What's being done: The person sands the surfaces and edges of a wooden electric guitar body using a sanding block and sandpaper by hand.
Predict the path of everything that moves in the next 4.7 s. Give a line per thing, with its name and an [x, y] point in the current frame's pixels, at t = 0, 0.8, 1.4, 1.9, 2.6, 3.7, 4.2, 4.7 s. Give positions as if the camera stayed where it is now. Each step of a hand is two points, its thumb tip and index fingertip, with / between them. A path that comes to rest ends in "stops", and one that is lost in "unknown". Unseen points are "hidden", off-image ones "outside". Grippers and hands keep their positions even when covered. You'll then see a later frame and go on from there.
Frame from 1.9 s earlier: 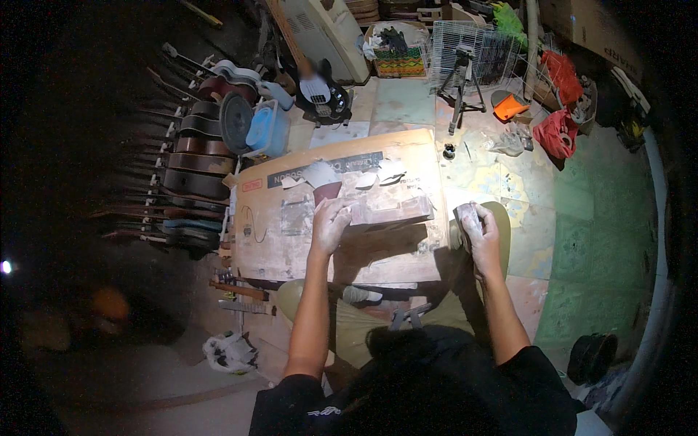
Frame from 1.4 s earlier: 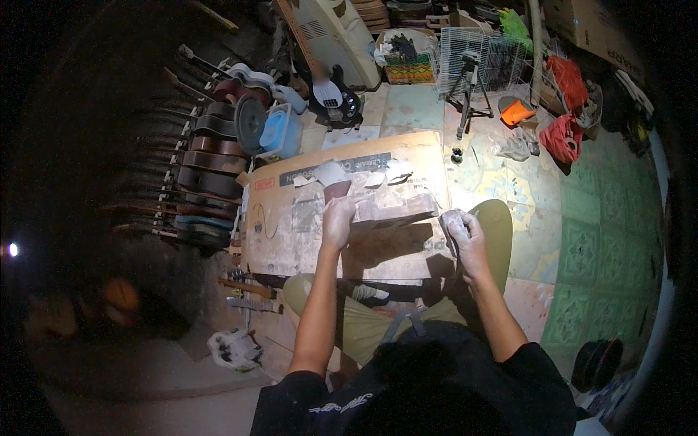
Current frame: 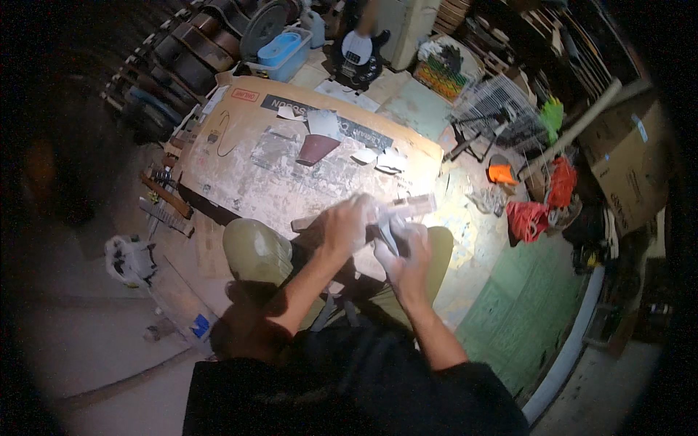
wooden electric guitar body: [376, 218] [374, 212] [371, 213] [370, 213] [370, 218] [375, 202] [383, 208] [378, 209]
sanding block wrapped in gray sandpaper: [387, 231] [392, 222] [389, 188] [388, 190] [392, 209] [427, 251] [411, 239] [386, 227]
left hand: [370, 209]/[364, 207] [367, 199]/[365, 194] [366, 208]/[368, 201] [366, 202]/[362, 195] [363, 204]/[365, 198] [381, 211]/[357, 185] [370, 216]/[366, 200] [365, 214]/[360, 199]
right hand: [379, 227]/[394, 212] [382, 224]/[398, 209] [384, 205]/[397, 191] [380, 207]/[395, 193] [381, 212]/[396, 199] [414, 250]/[427, 237] [404, 241]/[415, 231] [377, 233]/[390, 213]

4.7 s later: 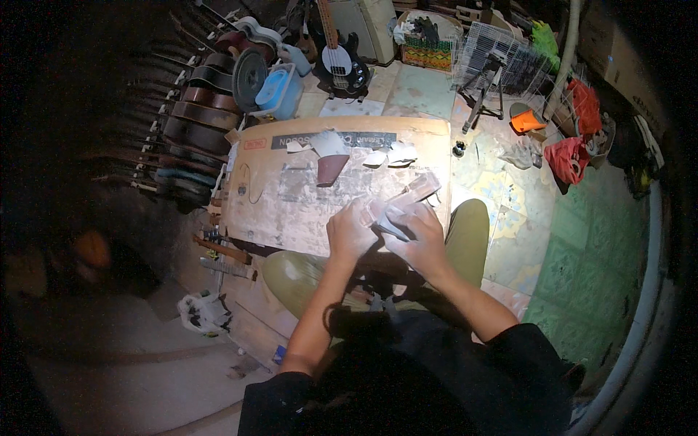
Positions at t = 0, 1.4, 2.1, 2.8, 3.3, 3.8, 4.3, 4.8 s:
sanding block wrapped in gray sandpaper: [393, 223] [371, 188] [379, 167] [387, 171] [382, 169] [389, 150] [415, 183] [441, 174]
right hand: [386, 232]/[392, 209] [372, 209]/[378, 187] [371, 191]/[379, 172] [373, 183]/[380, 164] [369, 182]/[376, 163] [378, 172]/[388, 156] [402, 191]/[412, 174] [439, 186]/[439, 175]

